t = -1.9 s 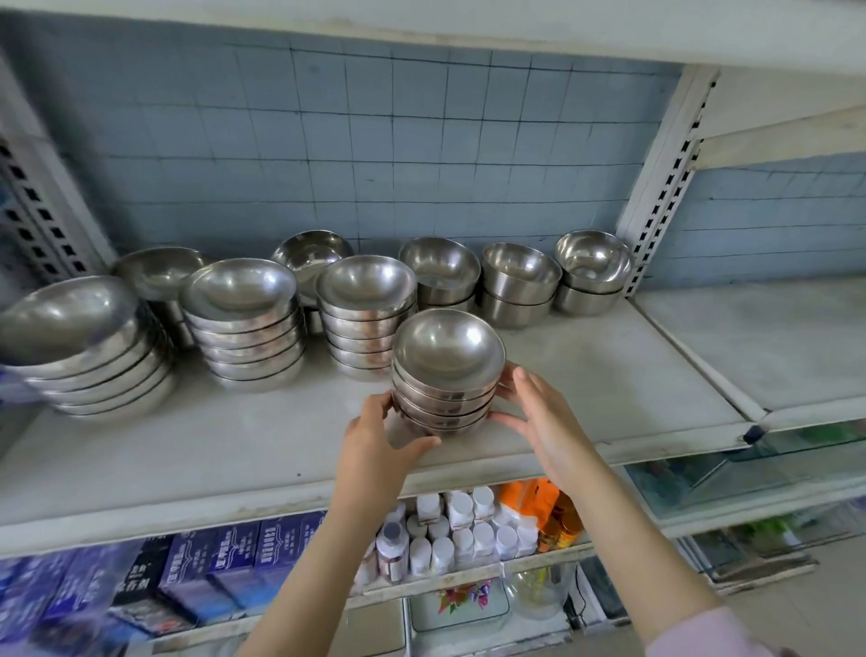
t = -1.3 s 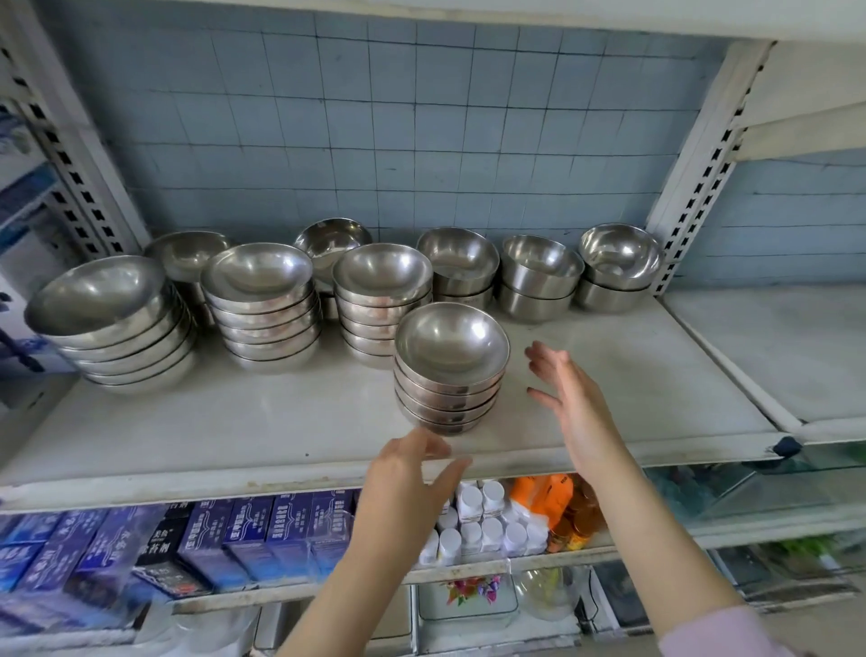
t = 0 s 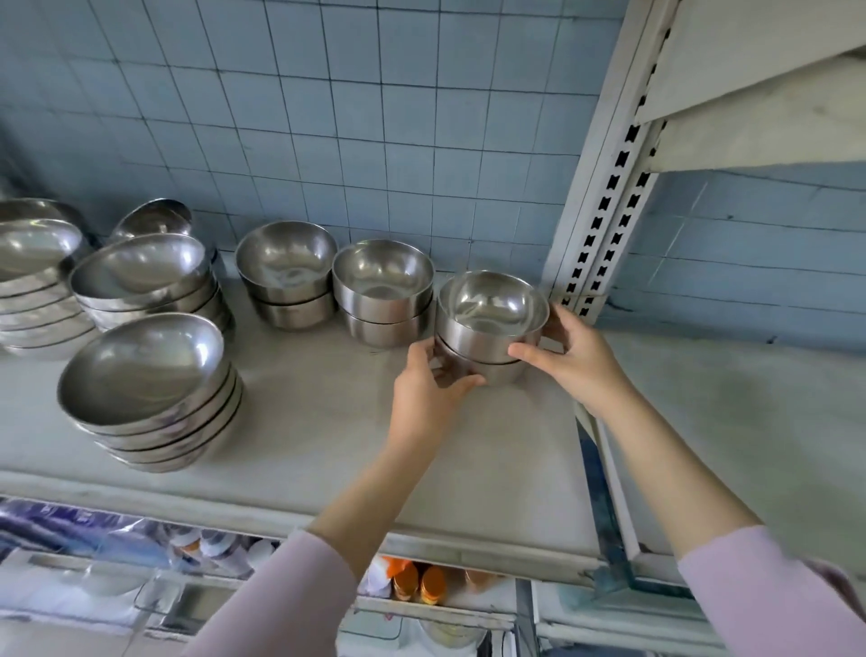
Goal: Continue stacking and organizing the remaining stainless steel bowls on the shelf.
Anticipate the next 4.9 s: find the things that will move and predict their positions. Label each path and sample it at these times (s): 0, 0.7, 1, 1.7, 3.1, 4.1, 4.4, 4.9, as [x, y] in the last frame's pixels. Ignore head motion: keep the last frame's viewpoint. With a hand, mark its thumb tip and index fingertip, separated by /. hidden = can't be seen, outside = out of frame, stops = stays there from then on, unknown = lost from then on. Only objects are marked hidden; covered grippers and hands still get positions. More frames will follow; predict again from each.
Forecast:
nested pair of steel bowls: [490, 325] [462, 381] [455, 378] [456, 395] stops
deep steel bowl: [383, 279] [383, 279] [383, 279] [382, 276] [466, 363] stops
deep steel bowl: [386, 328] [386, 328] [386, 328] [386, 328] [386, 328] [482, 265] [491, 296] [491, 296]
left hand: [483, 379]/[442, 343] [456, 437]/[416, 390] [441, 431]/[415, 394] [389, 321]/[366, 271] [423, 341]/[428, 280] [453, 314]/[448, 316] [461, 336]/[461, 335] [460, 339]/[465, 338]
right hand: [502, 351]/[524, 301] [473, 426]/[538, 325] [472, 422]/[533, 322] [461, 444]/[515, 380] [467, 431]/[527, 371] stops

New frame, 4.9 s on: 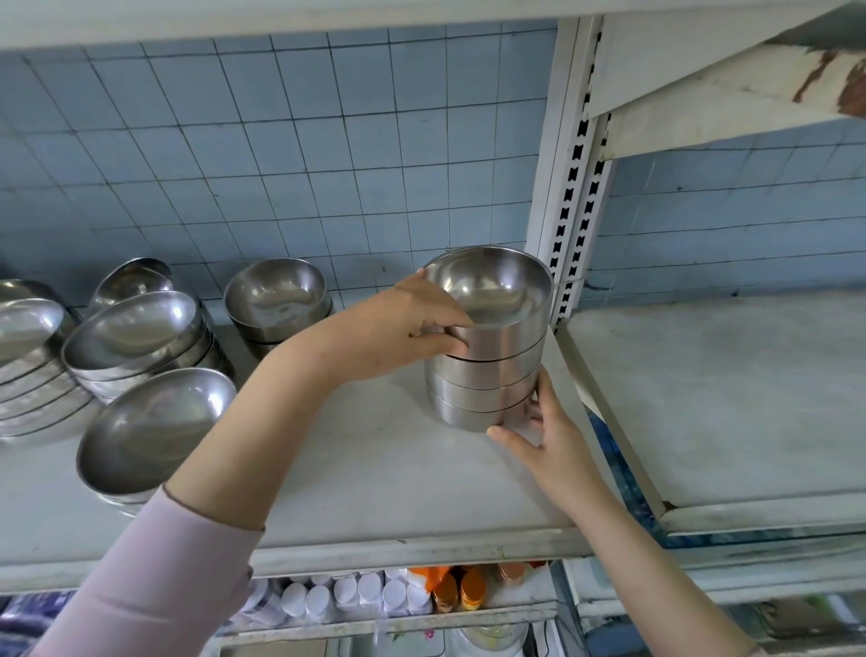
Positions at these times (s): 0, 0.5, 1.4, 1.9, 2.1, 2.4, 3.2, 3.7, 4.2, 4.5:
nested pair of steel bowls: [482, 406] [482, 406] [482, 406] [482, 406] [482, 406] [482, 406] [479, 337] [470, 318] stops
deep steel bowl: [486, 374] [486, 374] [486, 374] [486, 374] [486, 374] [486, 374] [480, 304] [475, 289] stops
deep steel bowl: [489, 298] [482, 329] [482, 329] [482, 329] [482, 329] [482, 329] [481, 275] [477, 260] stops
deep steel bowl: [276, 297] [276, 287] [478, 233] [480, 254] [483, 254] [482, 256] [480, 213] [478, 204] stops
deep steel bowl: [268, 345] [268, 345] [268, 345] [268, 345] [268, 345] [268, 345] [268, 345] [268, 345] [268, 345] [221, 309]
left hand: [468, 343]/[471, 341] [324, 332]/[320, 296] [439, 268]/[461, 253] [454, 291]/[410, 198] [470, 303]/[406, 228] [465, 306]/[400, 229] [471, 354]/[427, 300] [459, 343]/[403, 291] [178, 274]/[134, 235] [177, 269]/[136, 301]
right hand: [488, 426]/[532, 357] [478, 418]/[517, 353] [477, 416]/[516, 353] [541, 319]/[582, 261] [516, 279]/[533, 204] [513, 282]/[531, 206] [491, 314]/[508, 257] [497, 303]/[517, 277] [362, 321]/[373, 313] [314, 311]/[349, 307]

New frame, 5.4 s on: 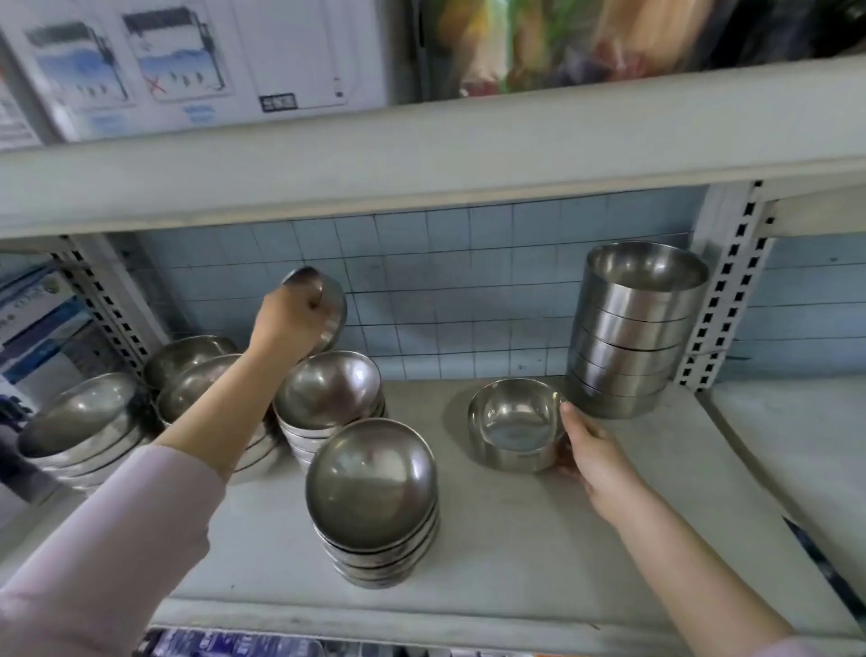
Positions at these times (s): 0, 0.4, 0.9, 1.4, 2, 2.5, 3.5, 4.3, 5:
deep steel bowl: [517, 424] [618, 461] [638, 504] [630, 498] stops
deep steel bowl: [317, 309] [537, 355] [631, 437] [631, 463] stops
deep steel bowl: hidden hidden hidden hidden [307, 370] [307, 370] [316, 353] [308, 302] [605, 381]
left hand: [322, 302]/[320, 318] [535, 391]/[539, 393] [633, 484]/[626, 488] [452, 396]/[438, 351] [239, 415]/[229, 342] [235, 427]/[233, 340] [234, 425]/[235, 342] [227, 373]/[210, 291] [596, 424]/[530, 338]
right hand: [557, 403]/[548, 404] [688, 438]/[653, 450] [709, 435]/[690, 414] [585, 360]/[565, 344] [311, 322]/[345, 327] [322, 339]/[344, 359] [343, 341]/[363, 345] [350, 282]/[363, 293] [661, 453]/[619, 335]

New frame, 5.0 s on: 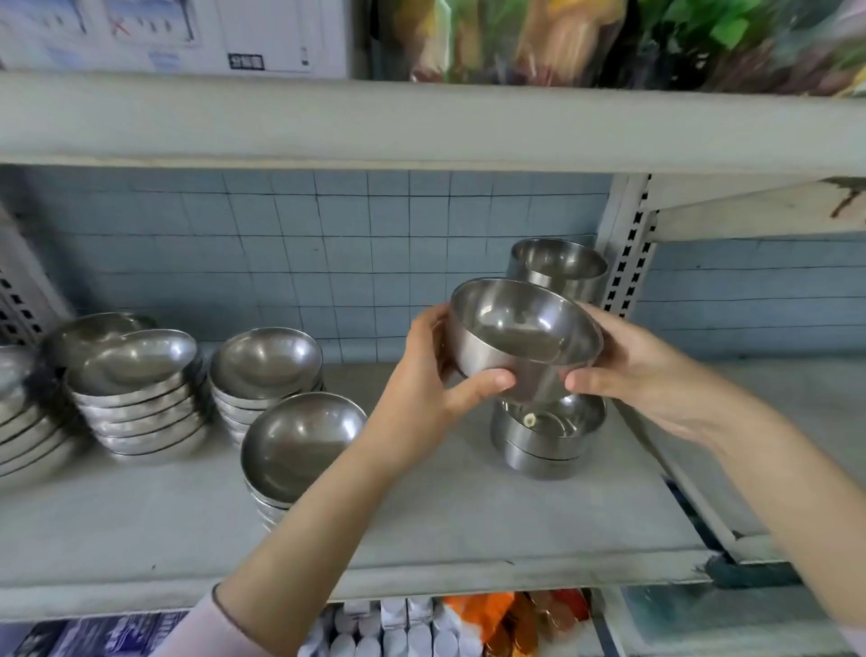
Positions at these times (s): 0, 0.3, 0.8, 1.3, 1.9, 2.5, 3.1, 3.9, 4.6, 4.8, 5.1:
deep steel bowl: [522, 339] [580, 365] [569, 384] [564, 404] stops
deep steel bowl: [97, 331] [97, 331] [97, 331] [97, 331] [97, 331] [105, 339] [123, 331] [51, 234] [102, 340] [168, 404] [426, 456]
deep steel bowl: hidden hidden hidden hidden [19, 381] [111, 368] [131, 363] [6, 292] outside [105, 558] [390, 610]
left hand: [515, 376]/[463, 309] [560, 467]/[475, 388] [549, 466]/[500, 410] [429, 419]/[398, 332] [7, 372]/outside [7, 398]/outside [8, 398]/outside outside [105, 457]/outside [244, 534]/[97, 372] [447, 594]/[301, 394]
right hand: [562, 392]/[535, 308] [593, 416]/[594, 334] [584, 424]/[580, 356] [534, 341]/[518, 290] [126, 294]/[159, 301] [89, 318]/[163, 338] [153, 347]/[160, 355] [112, 259]/[118, 280] [169, 328]/[187, 365] [231, 438]/[271, 350] [494, 578]/[457, 357]

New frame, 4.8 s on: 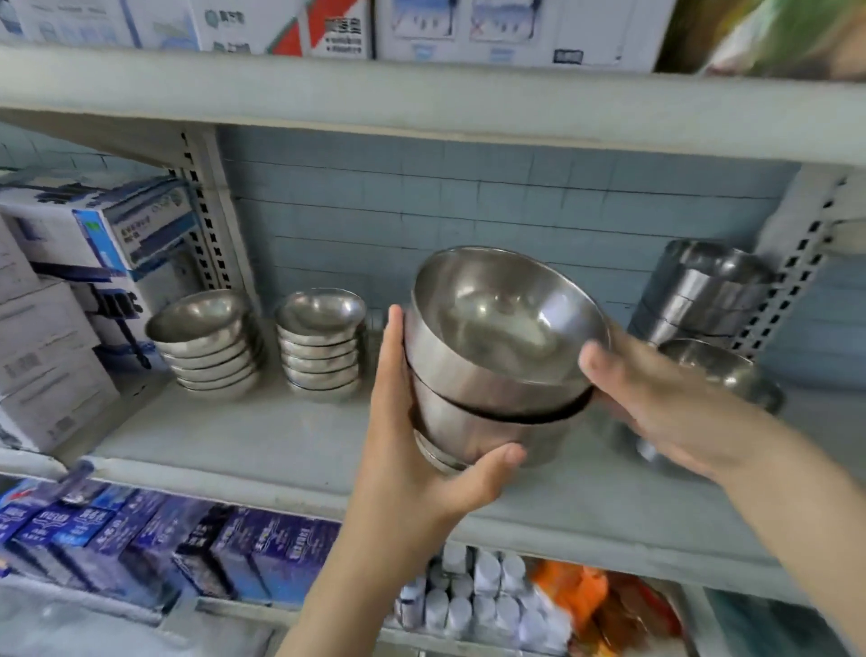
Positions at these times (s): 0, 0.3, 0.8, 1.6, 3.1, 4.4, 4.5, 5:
deep steel bowl: [675, 463] [675, 463] [675, 463] [675, 463] [692, 488] outside outside [849, 425]
deep steel bowl: [681, 441] [681, 441] [681, 441] [681, 441] [704, 468] outside outside [861, 401]
deep steel bowl: [724, 373] [724, 373] [724, 373] [724, 373] [765, 440] outside outside outside
deep steel bowl: [505, 329] [725, 402] [794, 334] [775, 364] [771, 414] outside outside outside
deep steel bowl: [494, 429] [744, 528] [717, 424] [747, 325] [805, 345] outside outside outside
left hand: [527, 446]/[401, 304] [716, 528]/[562, 344] [711, 490]/[592, 356] [724, 385]/[620, 294] [733, 458]/[687, 385] outside outside outside/[833, 359]
right hand: [573, 359]/[514, 307] [805, 511]/[688, 333] [782, 366]/[798, 316] [739, 398]/[757, 343] [839, 401]/[794, 372] outside outside outside

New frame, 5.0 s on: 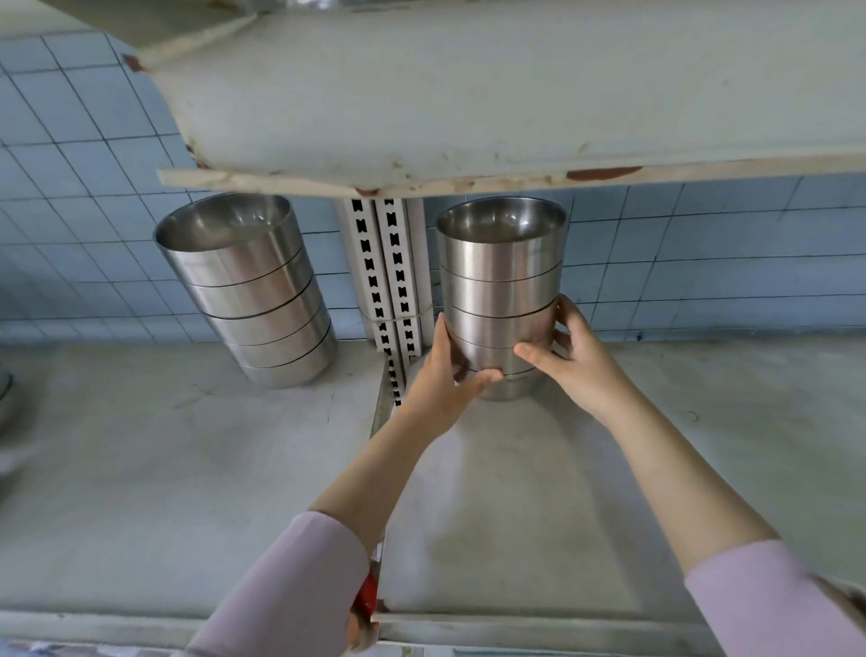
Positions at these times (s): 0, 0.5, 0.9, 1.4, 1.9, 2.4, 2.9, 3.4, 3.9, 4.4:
nested pair of steel bowls: [284, 360] [284, 360] [284, 360] [284, 360] [272, 362] [194, 466] [116, 545] [480, 551] [727, 525] [697, 415]
deep steel bowl: [268, 322] [268, 322] [268, 322] [268, 322] [277, 325] [218, 423] [159, 498] [508, 503] [725, 478] [689, 367]
deep steel bowl: [253, 291] [253, 291] [253, 291] [253, 291] [266, 291] [205, 388] [146, 459] [523, 460] [749, 435] [703, 326]
deep steel bowl: [231, 237] [231, 237] [231, 237] [231, 237] [255, 236] [198, 310] [150, 359] [558, 359] [782, 338] [721, 256]
left hand: [505, 375]/[461, 314] [506, 362]/[459, 312] [497, 356]/[451, 308] [475, 376]/[433, 336] [282, 374]/[247, 331] [165, 500]/[205, 403] [138, 565]/[162, 415] [500, 577]/[465, 400] [738, 549]/[631, 400] [705, 432]/[617, 337]
right hand: [514, 346]/[538, 294] [511, 343]/[531, 308] [512, 341]/[534, 306] [515, 349]/[573, 319] [418, 439]/[434, 415] [151, 429]/[269, 350] [117, 479]/[213, 389] [576, 511]/[650, 389] [799, 504]/[799, 373] [742, 370]/[769, 283]

